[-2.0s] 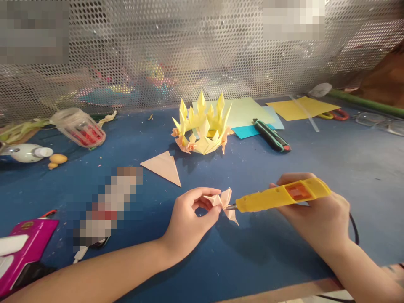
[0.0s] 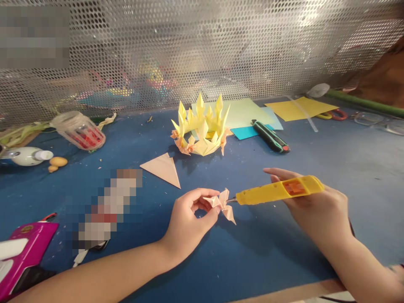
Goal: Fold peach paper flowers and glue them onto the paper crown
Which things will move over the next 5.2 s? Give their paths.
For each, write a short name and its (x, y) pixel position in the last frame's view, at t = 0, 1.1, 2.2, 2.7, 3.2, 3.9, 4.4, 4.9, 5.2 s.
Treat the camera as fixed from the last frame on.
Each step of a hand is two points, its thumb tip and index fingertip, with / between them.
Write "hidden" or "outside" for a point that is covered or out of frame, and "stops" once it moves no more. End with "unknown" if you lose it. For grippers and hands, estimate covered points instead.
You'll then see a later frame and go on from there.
yellow hot glue gun: (284, 190) (296, 164) (337, 157) stops
folded peach paper flower: (222, 204) (223, 203) (236, 216) (242, 215) (282, 225) (305, 238) (302, 239) (283, 227) (276, 224)
yellow paper crown: (201, 131) (201, 131) (201, 131) (201, 131) (205, 130) (218, 153) (229, 167) (234, 176) (232, 176)
left hand: (219, 207)/(220, 197) (219, 204)/(219, 196) (229, 213)/(227, 202) (229, 216)/(225, 190) (196, 154)/(200, 128) (232, 191)/(223, 168) (253, 209)/(245, 211) (267, 231)/(259, 231) (268, 232)/(265, 227)
right hand: (276, 180)/(266, 175) (288, 170)/(309, 183) (245, 207)/(226, 203) (259, 210)/(242, 211) (307, 235)/(299, 241) (333, 259)/(331, 269) (321, 262)/(325, 270) (294, 250)/(296, 252) (285, 246)/(287, 248)

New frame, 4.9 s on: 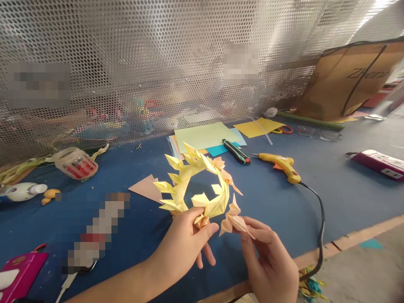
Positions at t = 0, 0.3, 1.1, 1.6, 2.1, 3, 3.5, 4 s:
folded peach paper flower: (234, 220) (229, 218) (226, 218) (224, 219) (223, 221) (225, 219) (227, 221) (227, 221)
yellow paper crown: (197, 185) (194, 186) (195, 187) (198, 189) (199, 191) (199, 192) (197, 196) (199, 198)
left hand: (220, 224)/(218, 226) (219, 224)/(222, 223) (221, 231)/(225, 221) (221, 235)/(226, 220) (220, 236)/(226, 220) (219, 238)/(226, 226) (222, 248)/(231, 231) (221, 248)/(231, 238)
right hand: (242, 236)/(240, 236) (237, 235)/(234, 234) (236, 235)/(232, 235) (233, 234)/(229, 235) (229, 230)/(225, 229) stops

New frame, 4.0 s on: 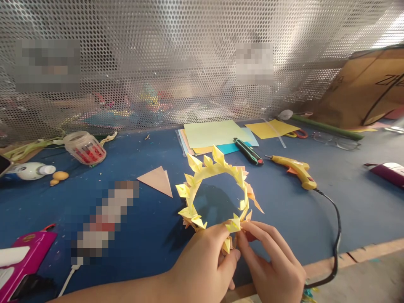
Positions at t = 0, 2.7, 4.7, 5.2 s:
folded peach paper flower: (244, 222) (209, 271) (184, 261) (168, 234)
yellow paper crown: (217, 195) (211, 217) (204, 219) (191, 207)
left hand: (237, 248)/(245, 239) (258, 264)/(238, 231) (230, 258)/(213, 238) (208, 248)/(213, 243)
right hand: (244, 231)/(240, 230) (251, 238)/(222, 234) (262, 238)/(259, 236) (293, 179)/(306, 187)

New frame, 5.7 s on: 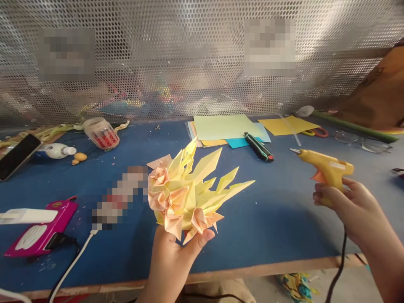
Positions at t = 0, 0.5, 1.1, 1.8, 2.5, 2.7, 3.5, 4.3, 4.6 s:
yellow hot glue gun: (306, 181) (305, 218) (295, 230) (304, 236) (312, 245) (308, 240) hidden (319, 180) (319, 180)
folded peach paper flower: (169, 212) (167, 225) (168, 242) (166, 243) (166, 239) (169, 232) (168, 218) (176, 250) (180, 243)
yellow paper crown: (193, 190) (195, 194) (197, 199) (197, 198) (197, 198) (199, 196) (198, 193) (201, 207) (205, 208)
left hand: (208, 225)/(201, 208) (204, 226)/(196, 213) (206, 233)/(205, 223) (204, 233)/(201, 222) (206, 232)/(197, 219) (207, 230)/(198, 213) (208, 223)/(202, 216) (221, 235)/(209, 241) (225, 237)/(211, 242)

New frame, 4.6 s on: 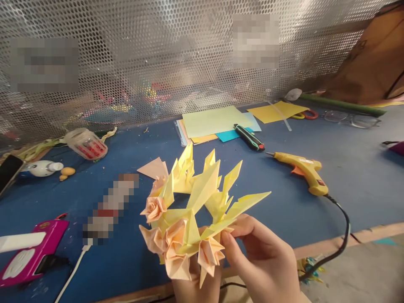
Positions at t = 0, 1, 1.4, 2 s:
folded peach paper flower: (169, 250) (177, 252) (178, 254) (179, 258)
left hand: (217, 236)/(204, 243) (223, 239)/(194, 221) (216, 242)/(188, 226) (215, 246)/(199, 235)

